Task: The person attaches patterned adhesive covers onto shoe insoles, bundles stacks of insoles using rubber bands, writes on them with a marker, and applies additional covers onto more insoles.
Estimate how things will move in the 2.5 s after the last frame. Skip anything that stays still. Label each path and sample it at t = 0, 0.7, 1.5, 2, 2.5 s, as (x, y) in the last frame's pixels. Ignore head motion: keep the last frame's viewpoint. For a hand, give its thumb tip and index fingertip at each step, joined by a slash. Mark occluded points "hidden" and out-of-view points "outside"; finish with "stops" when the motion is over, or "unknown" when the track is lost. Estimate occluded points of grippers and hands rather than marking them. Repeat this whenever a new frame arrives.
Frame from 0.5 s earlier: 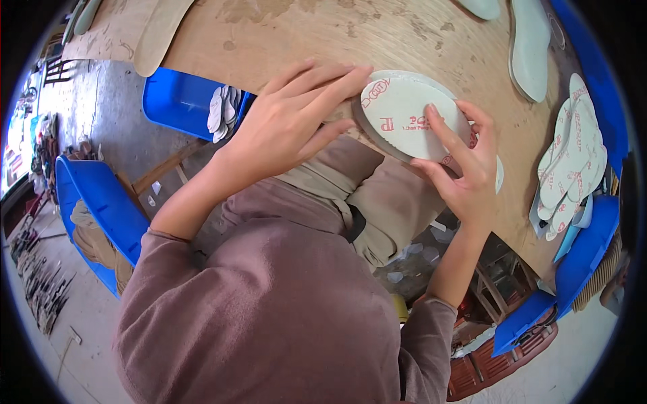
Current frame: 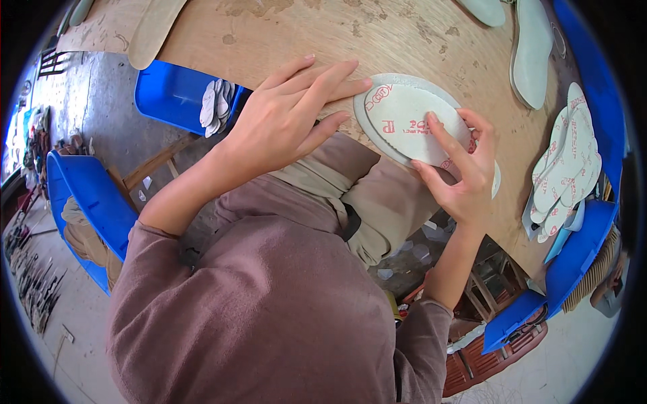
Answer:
pale grey insole: (423, 136) (399, 167) outside outside outside
insole with tan and pale sides: (159, 20) (159, 20) outside outside (413, 97)
left hand: (341, 111)/(354, 67) (299, 160)/(301, 118) outside outside (356, 116)/(388, 93)
right hand: (419, 165)/(429, 120) (430, 200)/(422, 161) outside (520, 1)/outside (561, 153)/(575, 169)

